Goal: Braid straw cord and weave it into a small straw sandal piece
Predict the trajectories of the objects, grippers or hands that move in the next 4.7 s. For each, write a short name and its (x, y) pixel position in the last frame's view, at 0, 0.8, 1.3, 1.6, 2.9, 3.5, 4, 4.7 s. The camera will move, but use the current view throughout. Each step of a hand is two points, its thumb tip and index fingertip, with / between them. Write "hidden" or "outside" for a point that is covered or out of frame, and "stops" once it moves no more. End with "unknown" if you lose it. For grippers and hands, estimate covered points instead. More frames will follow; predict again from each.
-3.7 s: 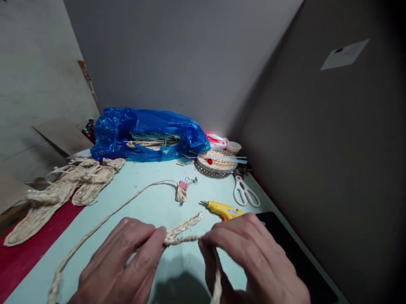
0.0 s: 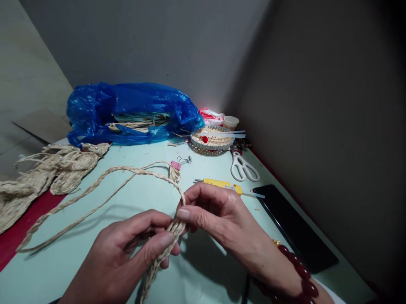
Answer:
braided straw cord with woven end: (170, 237) (166, 238) (163, 231) (166, 231) (173, 219) (170, 225) (167, 227) (172, 220)
left hand: (178, 229)/(179, 231) (176, 232)/(176, 236) (169, 224)/(175, 222) (142, 205)/(159, 201) unknown
right hand: (172, 209)/(183, 217) (167, 225)/(176, 218) (177, 211)/(181, 204) (181, 204)/(184, 199) (172, 214)/(171, 229) (169, 230)/(164, 229) (171, 213)/(168, 220) (167, 213)/(166, 226)

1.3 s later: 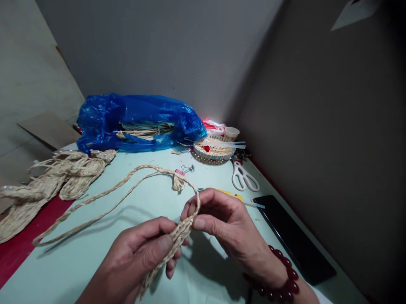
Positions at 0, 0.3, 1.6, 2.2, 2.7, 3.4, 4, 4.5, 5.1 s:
braided straw cord with woven end: (176, 238) (179, 239) (182, 228) (182, 233) (178, 235) (181, 228) (186, 221) (183, 224) (180, 214)
left hand: (182, 232)/(184, 230) (156, 213)/(168, 210) unknown
right hand: (189, 220)/(192, 214) (192, 214)/(193, 209) (181, 222)/(181, 237) (185, 237)/(177, 236) (184, 222)/(180, 228) (179, 222)/(177, 234) (194, 200)/(190, 208) (190, 203)/(183, 213) (177, 215)/(178, 228)

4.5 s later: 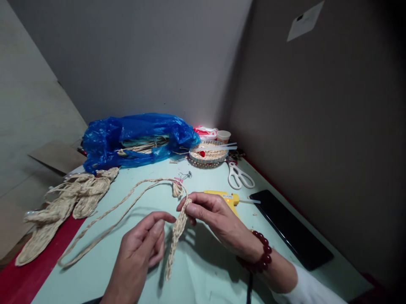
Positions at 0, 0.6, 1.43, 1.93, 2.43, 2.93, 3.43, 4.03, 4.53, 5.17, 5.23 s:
braided straw cord with woven end: (180, 225) (178, 217) (181, 222) (180, 225) (179, 229) (180, 231) (177, 233) (180, 227) (186, 218) (184, 224) (183, 228)
left hand: (167, 216)/(173, 220) (179, 227)/(182, 239) (170, 238)/(181, 226) (170, 239)/(181, 236) (172, 237)/(182, 219) (169, 221)/(171, 223) (180, 224)/(178, 233) (167, 208)/(170, 214) (162, 212)/(163, 220) (172, 214)/(174, 208) (171, 209)/(175, 208)
right hand: (184, 206)/(179, 215) (174, 218)/(177, 230) (174, 227)/(169, 220) (202, 191)/(193, 197) (184, 213)/(184, 217) (185, 204)/(187, 212) (177, 208)/(179, 218) (179, 210)/(183, 209) (188, 199)/(189, 194) (185, 204)/(188, 196) (183, 209)/(187, 199)

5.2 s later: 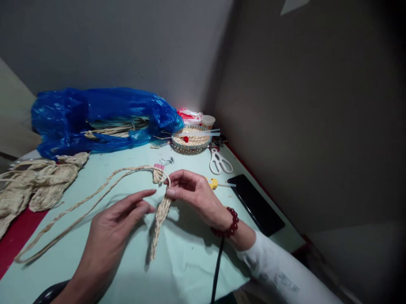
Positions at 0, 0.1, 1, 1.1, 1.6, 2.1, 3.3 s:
braided straw cord with woven end: (162, 211) (161, 215) (160, 217) (163, 219) (157, 221) (151, 217) (144, 223)
left hand: (151, 201)/(153, 195) (150, 197)/(155, 195) (160, 217)/(162, 234) (162, 218)/(163, 237) (154, 218)/(158, 226) (140, 222)/(146, 222) (142, 224)/(145, 224)
right hand: (163, 191)/(167, 184) (160, 197)/(166, 186) (159, 208)/(162, 217) (158, 210)/(164, 219) (174, 190)/(167, 200) (217, 196)/(220, 196) (215, 202)/(217, 206)

